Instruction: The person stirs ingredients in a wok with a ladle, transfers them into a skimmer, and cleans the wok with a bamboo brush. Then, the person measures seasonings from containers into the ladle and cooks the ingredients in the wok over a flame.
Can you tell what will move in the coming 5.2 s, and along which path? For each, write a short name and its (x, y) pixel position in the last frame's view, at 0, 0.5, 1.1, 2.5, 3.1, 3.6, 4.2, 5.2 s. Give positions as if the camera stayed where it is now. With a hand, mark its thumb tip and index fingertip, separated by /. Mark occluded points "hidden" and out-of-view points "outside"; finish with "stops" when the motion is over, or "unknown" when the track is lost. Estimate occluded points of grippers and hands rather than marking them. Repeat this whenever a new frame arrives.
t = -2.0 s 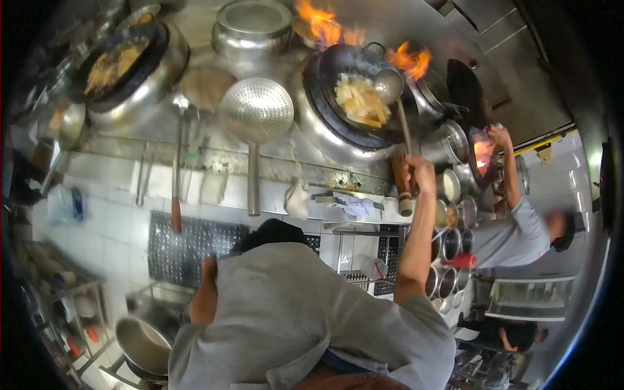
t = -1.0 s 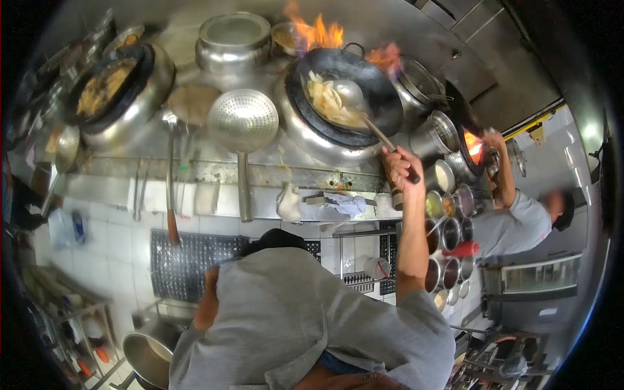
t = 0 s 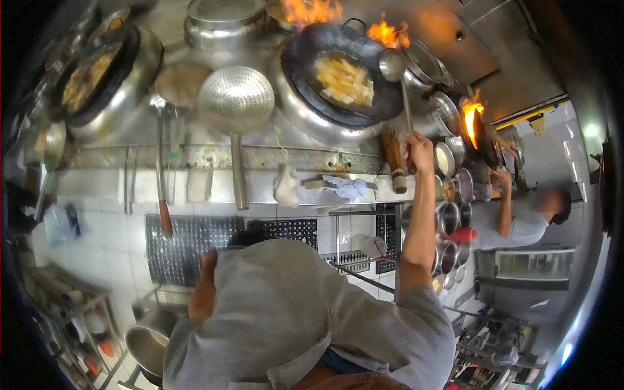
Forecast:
long steel ladle with wooden grip: (406, 100) (374, 116) (378, 101) (370, 91) (395, 106) (394, 114) (405, 99) (410, 103)
folded white cloth: (287, 187) (287, 187) (287, 187) (287, 187) (287, 187) (286, 184) (237, 199) (239, 185)
pale sliced vegetables: (344, 80) (326, 77) (339, 82) (327, 75) (360, 76) (380, 81) (373, 80) (385, 83)
left hand: (214, 252)/(214, 248) (217, 244)/(216, 243) (222, 255)/(221, 254) (249, 250)/(250, 248) (268, 237)/(259, 242) (295, 190)/(276, 177) (242, 197)/(231, 187) (255, 188)/(247, 179)
right hand: (408, 134)/(406, 142) (414, 145)/(397, 144) (410, 133)/(395, 133) (408, 129)/(391, 127) (408, 148)/(403, 150) (414, 148)/(403, 144) (412, 148)/(408, 151) (403, 134)/(399, 135)

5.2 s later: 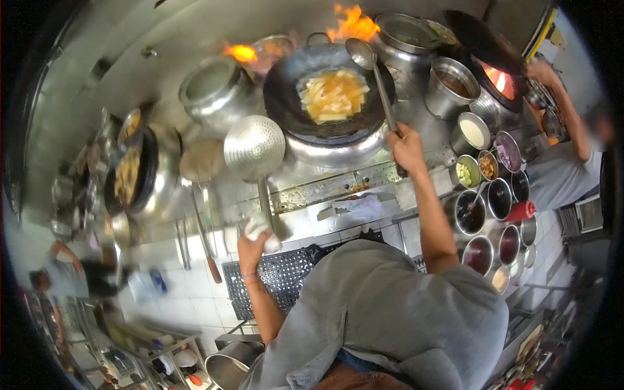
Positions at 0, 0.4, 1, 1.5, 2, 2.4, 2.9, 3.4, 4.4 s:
long steel ladle with wooden grip: (383, 96) (370, 113) (351, 118) (356, 109) (373, 128) (427, 131) (430, 165) (426, 161) (426, 162)
folded white cloth: (253, 234) (229, 272) (263, 265) (290, 226) (296, 218) (296, 221) (311, 152) (333, 132) (326, 157)
pale sliced vegetables: (332, 96) (332, 96) (327, 102) (312, 111) (312, 111) (312, 111) (312, 111) (316, 105) (313, 120)
left hand: (266, 233)/(262, 226) (216, 271)/(227, 253) (251, 259)/(266, 247) (278, 219)/(293, 211) (290, 213)/(297, 192) (303, 217)/(299, 203) (293, 141)/(316, 140) (335, 123)/(337, 122) (323, 147)/(328, 149)
right hand: (389, 133)/(389, 135) (381, 153)/(379, 156) (385, 150)/(374, 151) (388, 158)/(382, 153) (397, 183)/(397, 171) (430, 196)/(433, 186) (431, 210)/(438, 200) stops

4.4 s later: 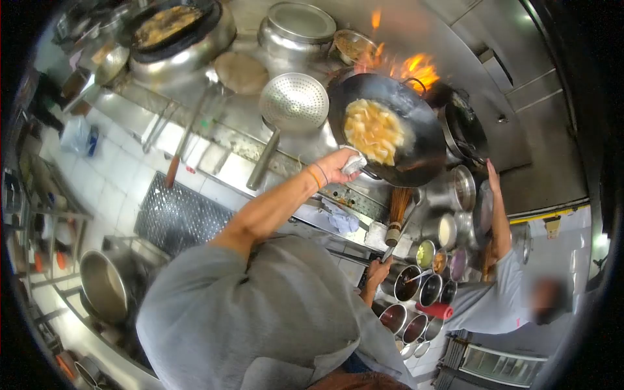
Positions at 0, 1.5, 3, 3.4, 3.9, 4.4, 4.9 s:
black wok with loop handles: (387, 130) (379, 129) (375, 107) (373, 102) (370, 110) (384, 116) (386, 119)
folded white cloth: (354, 163) (313, 165) (321, 161) (326, 165) (334, 173) (357, 151) (309, 184)
pale sliced vegetables: (374, 131) (330, 117) (293, 111) (284, 112) stops
left hand: (359, 154)/(361, 158) (321, 157)/(324, 164) (332, 157)/(331, 163) (336, 161)/(336, 167) (342, 169)/(346, 178) (360, 142)/(362, 148) (317, 179)/(309, 165)

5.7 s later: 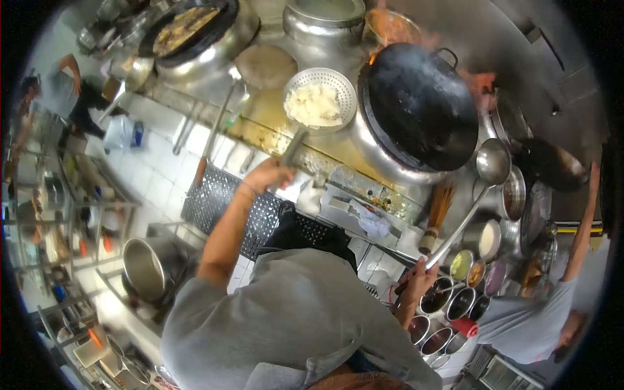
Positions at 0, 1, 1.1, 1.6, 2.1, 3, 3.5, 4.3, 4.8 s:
long steel ladle with wooden grip: (469, 214) (328, 6) (329, 1) outside (472, 59) (470, 168) (491, 166) (457, 241) (446, 234)
large perforated steel skimmer: (319, 102) (310, 110) (308, 109) (333, 66) (406, 93) (425, 111) (416, 121) stops
pale sliced vegetables: (314, 105) (306, 111) (304, 110) (326, 69) (400, 93) (423, 109) (413, 122) (413, 117) (415, 117)
left hand: (289, 164)/(289, 162) (272, 174)/(275, 173) (268, 176)/(272, 172) (279, 154)/(286, 147) (366, 142)/(356, 142) (399, 144)/(391, 143) (383, 161)/(377, 161) (375, 152)/(378, 158) (378, 153)/(381, 156)
right hand: (421, 259)/(425, 256) (325, 15)/(333, 16) (333, 4)/(343, 7) outside/(401, 2) (504, 75)/(503, 74) (480, 215)/(476, 214) (474, 242)/(480, 223) (427, 273)/(441, 267) (417, 264)/(434, 259)

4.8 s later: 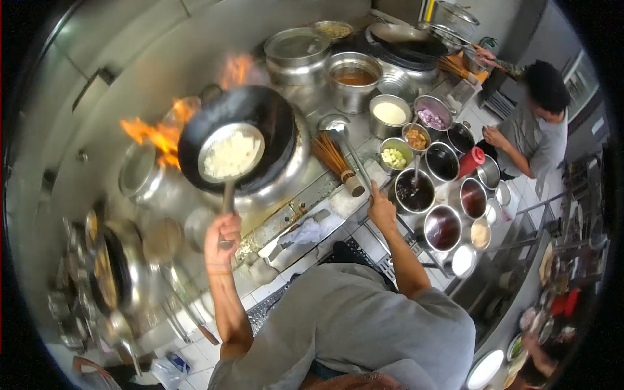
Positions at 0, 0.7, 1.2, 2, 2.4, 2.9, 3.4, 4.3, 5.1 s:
long steel ladle with wooden grip: (356, 161) (355, 159) (351, 154) (344, 139) stops
large perforated steel skimmer: (231, 156) (181, 210) (197, 228) stops
bamboo wok brush: (337, 165) (337, 165) (337, 165) (310, 126) (242, 165) (234, 136) (228, 146) (239, 155) (235, 155)
pale sliced vegetables: (231, 156) (181, 210) (198, 230) stops
left hand: (226, 215)/(229, 214) (206, 287)/(210, 278) (223, 286)/(224, 285) (202, 284)/(196, 282) (253, 190)/(251, 190) (265, 168)/(258, 178) (268, 170)/(260, 183) stops
right hand: (372, 201)/(375, 182) (372, 201)/(376, 181) (374, 192)/(371, 178) (331, 148)/(325, 145) (256, 159)/(259, 151) (251, 146)/(250, 141) (248, 154)/(246, 149) (264, 154)/(264, 148) (258, 152)/(258, 147)

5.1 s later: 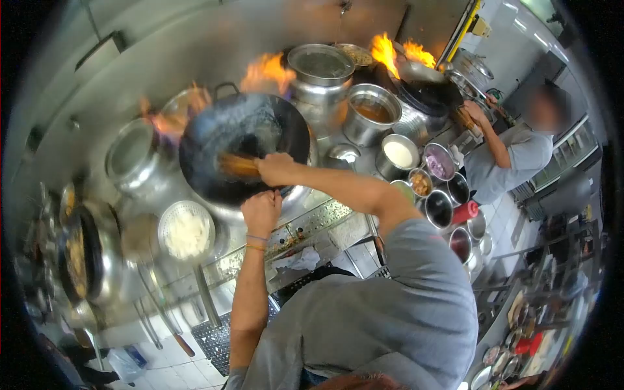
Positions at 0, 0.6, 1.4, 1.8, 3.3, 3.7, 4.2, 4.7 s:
black wok with loop handles: (245, 149) (244, 150) (243, 149) (243, 148) (243, 176) (223, 163) (205, 126) (228, 177)
bamboo wok brush: (244, 167) (273, 130) (224, 127) (221, 135) (346, 194) stops
left hand: (279, 192)/(271, 202) (279, 193)/(275, 201) (276, 194)/(271, 204) (276, 194)/(271, 204) (269, 233)/(258, 235) (238, 221)/(227, 226) (169, 169)/(171, 178) (260, 231)/(247, 239)
right hand: (270, 170)/(269, 164) (284, 147)/(286, 143) (234, 150)/(240, 136) (232, 157)/(238, 148) (342, 213)/(353, 200) (343, 211)/(353, 200) (343, 210)/(346, 209) (345, 213)/(350, 207)

